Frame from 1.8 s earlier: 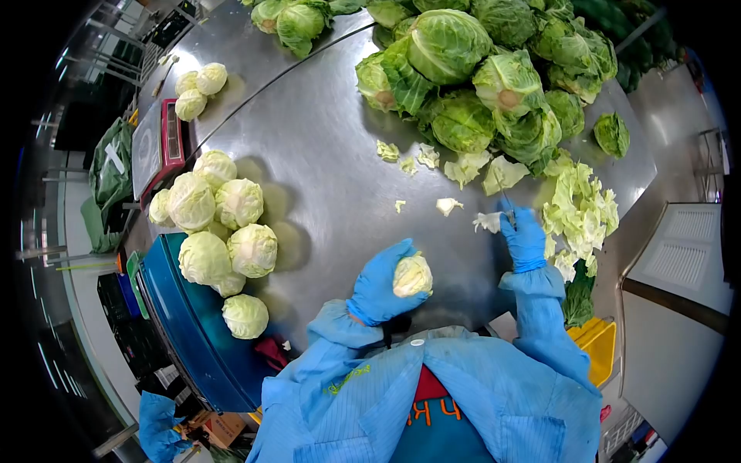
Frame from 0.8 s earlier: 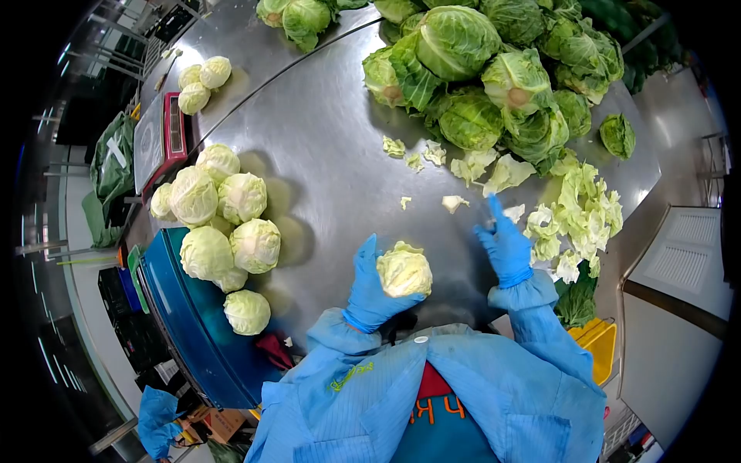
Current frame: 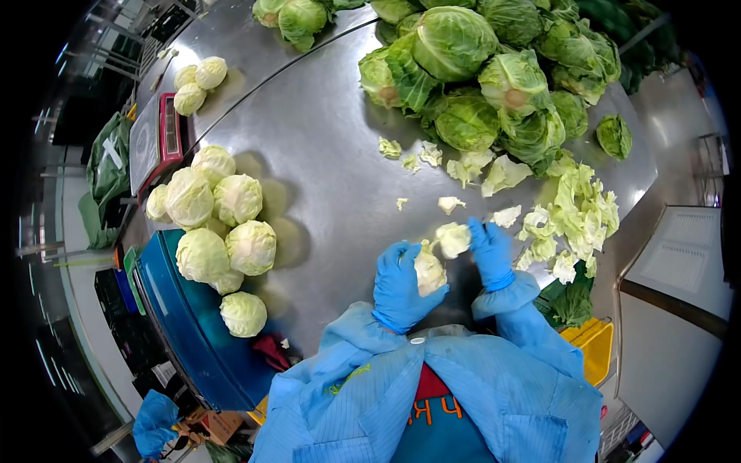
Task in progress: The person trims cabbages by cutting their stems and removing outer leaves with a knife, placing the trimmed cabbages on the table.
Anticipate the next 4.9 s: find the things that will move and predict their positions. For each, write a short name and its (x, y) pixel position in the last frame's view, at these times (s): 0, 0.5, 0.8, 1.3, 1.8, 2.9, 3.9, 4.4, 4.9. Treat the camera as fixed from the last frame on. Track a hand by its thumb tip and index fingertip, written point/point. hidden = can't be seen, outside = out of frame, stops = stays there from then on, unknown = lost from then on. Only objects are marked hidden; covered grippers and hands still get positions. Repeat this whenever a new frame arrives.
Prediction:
pale peeled cabbage: (425, 273) (406, 292) (406, 290) (401, 293) (401, 293) (387, 291) (388, 281) (384, 274) (382, 273)
small curved knife: hidden (428, 256) (427, 260) (429, 257) (414, 268) (482, 227) (446, 291) hidden hidden
pale cabbage leaf piece: (453, 240) (494, 212) stops
left hand: (443, 285)/(418, 246) (417, 312)/(384, 265) (412, 306)/(384, 263) (408, 310)/(384, 266) (408, 308)/(386, 268) (380, 300)/(370, 266) (388, 282)/(386, 255) (370, 268)/(383, 256) (373, 269)/(381, 253)
right hand: (469, 227)/(469, 225) (414, 289)/(413, 258) (420, 267)/(417, 250) (419, 285)/(425, 268) (417, 279)/(415, 268) (475, 240)/(479, 225) (431, 301)/(426, 289) (410, 287)/(403, 251) (406, 290)/(402, 264)

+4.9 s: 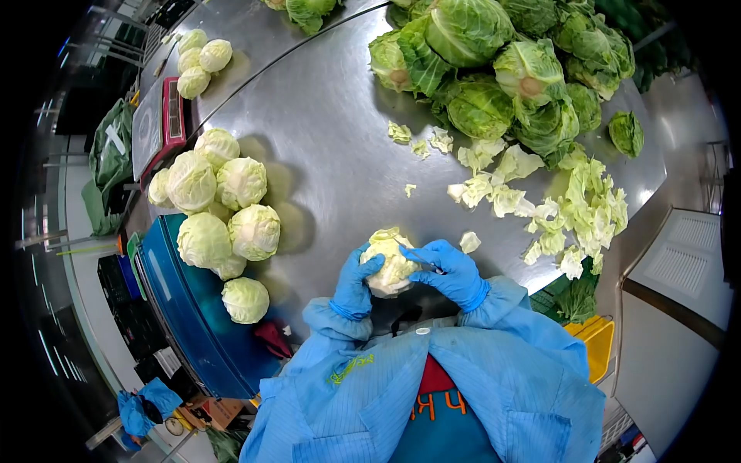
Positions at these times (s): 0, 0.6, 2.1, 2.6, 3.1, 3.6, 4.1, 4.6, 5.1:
pale peeled cabbage: (389, 262) (392, 261) (406, 292) (401, 270) (440, 267) (455, 258) (459, 254) (460, 255) (445, 260)
small curved knife: hidden hidden (448, 226) (477, 217) (595, 266) (464, 272) (460, 253) (486, 253) (452, 256)
left hand: (379, 257)/(388, 241) (389, 256)/(393, 238) (362, 292)/(404, 265) (397, 285)/(393, 249) (445, 293)/(418, 245) (466, 282)/(437, 233) (473, 273)/(450, 233) (473, 274)/(445, 228) (465, 278)/(445, 236)
right hand: (413, 279)/(409, 253) (433, 272)/(428, 252) (430, 248)/(428, 240) (462, 231)/(465, 205) (577, 267)/(589, 255) (469, 286)/(477, 287) (467, 263)/(474, 271) (473, 257)/(481, 237) (451, 269)/(461, 250)

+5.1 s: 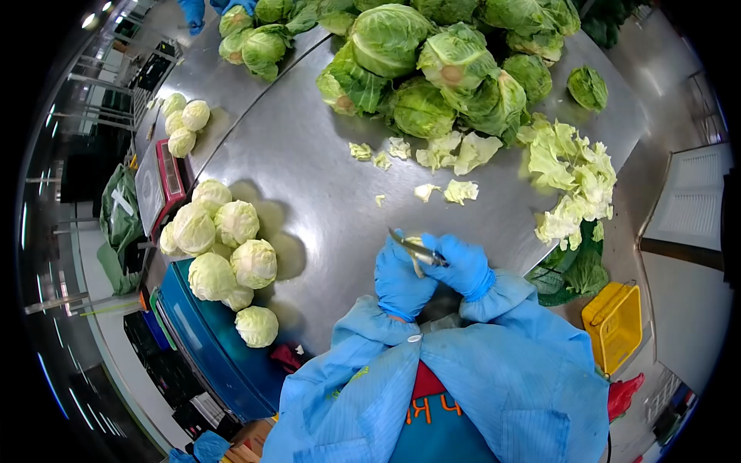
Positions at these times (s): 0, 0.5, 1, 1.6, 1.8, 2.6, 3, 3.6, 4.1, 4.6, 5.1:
pale peeled cabbage: (417, 256) (417, 263) (391, 277) (399, 273) (374, 279) (413, 257) (417, 251) stops
small curved knife: (421, 251) (486, 237) (464, 237) (434, 237) (434, 242) (431, 258) (429, 265) (420, 250) (444, 240) (425, 226) (406, 219)
large pale cabbage leaf: hidden (461, 233) (538, 193) (538, 193) (538, 193) hidden hidden hidden hidden hidden hidden
left hand: (441, 270)/(414, 234) (429, 280)/(390, 242) (399, 295)/(371, 253) (388, 289)/(391, 252) (333, 281)/(378, 247) (430, 276)/(395, 237) (434, 276)/(398, 233) (434, 270)/(396, 233) (429, 268)/(392, 236) (431, 263)/(396, 227) (428, 265)/(411, 232)
right hand: (423, 263)/(429, 244) (474, 234)/(482, 233) (452, 266)/(448, 227) (416, 243)/(418, 234) (471, 188)/(473, 189) (451, 269)/(454, 262) (438, 281)/(447, 281) (429, 256)/(439, 265) (429, 253)/(442, 242) (420, 247)/(422, 218) (425, 258)/(412, 227)

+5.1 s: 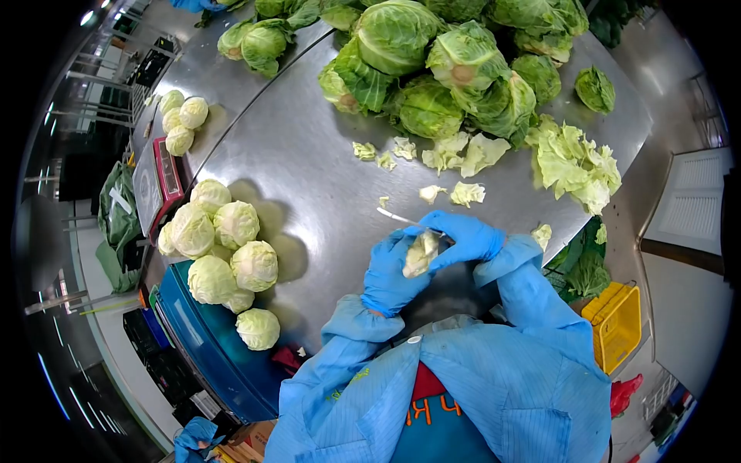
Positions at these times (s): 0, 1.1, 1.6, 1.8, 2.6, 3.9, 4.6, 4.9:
pale peeled cabbage: (419, 253) (371, 257) (385, 261) (388, 264) (368, 277) (396, 264) (381, 258) (374, 262)
small curved knife: (412, 223) hidden (435, 232) (452, 220) (525, 192) (417, 235) (541, 205) (478, 224)
thin cabbage leaf: hidden hidden hidden hidden hidden hidden (481, 230) (482, 169)
left hand: (434, 270)/(417, 237) (340, 272)/(371, 227) (385, 294)/(374, 225) (381, 296)/(377, 224) (345, 248)/(367, 230) (413, 297)/(390, 228) (375, 253)/(384, 227) (337, 267)/(387, 234)
right hand: (431, 264)/(418, 231) (505, 211)/(507, 194) (419, 250)/(416, 235) (431, 236)/(427, 227) (496, 192)/(508, 161) (415, 264)/(410, 231) (503, 231)/(501, 214) (451, 243)/(454, 208)

